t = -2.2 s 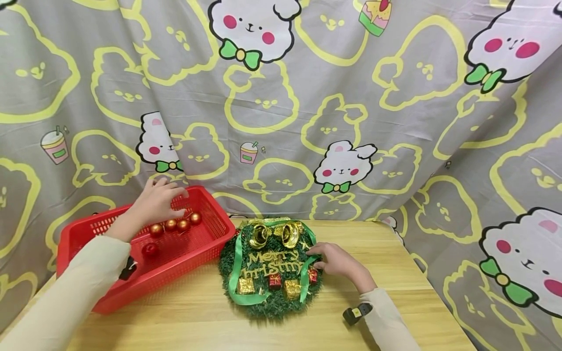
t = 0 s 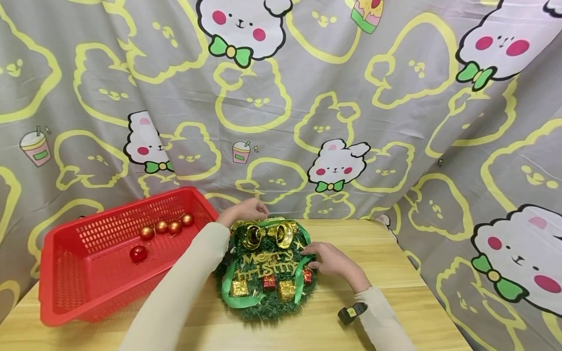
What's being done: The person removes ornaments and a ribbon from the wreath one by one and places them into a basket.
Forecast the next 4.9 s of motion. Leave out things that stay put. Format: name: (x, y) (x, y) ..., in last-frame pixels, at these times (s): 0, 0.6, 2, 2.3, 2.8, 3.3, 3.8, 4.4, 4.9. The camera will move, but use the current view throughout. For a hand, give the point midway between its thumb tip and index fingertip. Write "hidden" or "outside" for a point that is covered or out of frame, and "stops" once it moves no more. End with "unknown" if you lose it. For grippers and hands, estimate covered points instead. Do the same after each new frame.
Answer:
green satin ribbon: (270, 223) (270, 222) (270, 218) (273, 216) (273, 213) (274, 215) (283, 211) (284, 196) (279, 185)
left hand: (268, 218) (267, 223) (267, 219) (269, 216) (270, 211) (270, 213) (283, 208) (283, 193) (277, 183)

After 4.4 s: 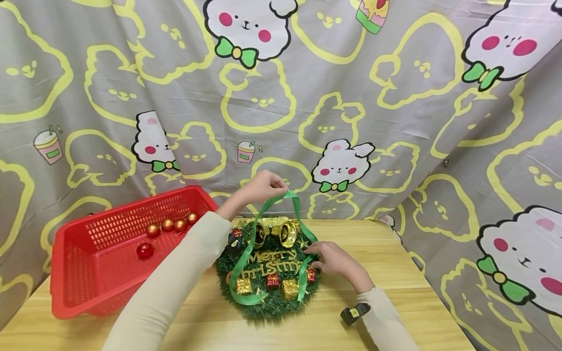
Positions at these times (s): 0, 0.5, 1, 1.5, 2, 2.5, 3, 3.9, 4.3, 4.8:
green satin ribbon: (288, 195) (284, 184) (266, 180) (244, 200) (241, 194) (251, 177) (259, 167) (249, 144) (246, 149) (233, 148)
left hand: (287, 193) (281, 182) (266, 180) (243, 198) (239, 192) (251, 175) (258, 164) (247, 140) (245, 147) (230, 145)

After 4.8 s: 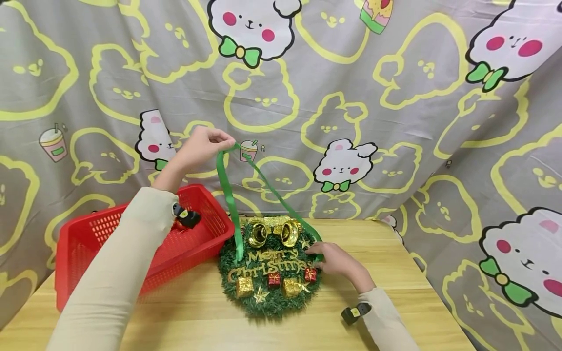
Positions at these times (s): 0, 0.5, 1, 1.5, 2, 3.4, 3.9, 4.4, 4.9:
green satin ribbon: (235, 147) (216, 143) (194, 132) (169, 113) (134, 113) (110, 138) (158, 158) (182, 181) (169, 210)
left hand: (233, 144) (213, 137) (193, 127) (164, 108) (126, 107) (95, 125) (150, 145) (179, 169) (181, 191)

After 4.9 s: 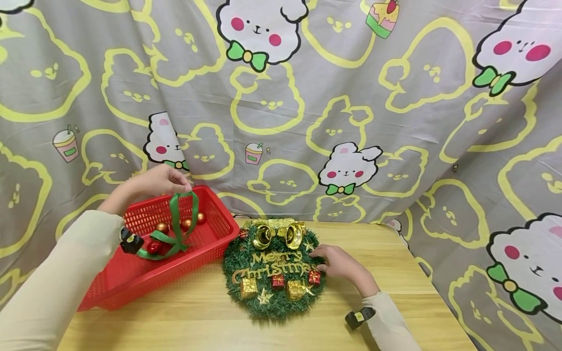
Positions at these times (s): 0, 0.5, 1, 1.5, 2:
green satin ribbon: (176, 211) (171, 224) (167, 232) (167, 239) (168, 242)
left hand: (188, 192) (178, 203) (171, 214) (172, 223) unknown

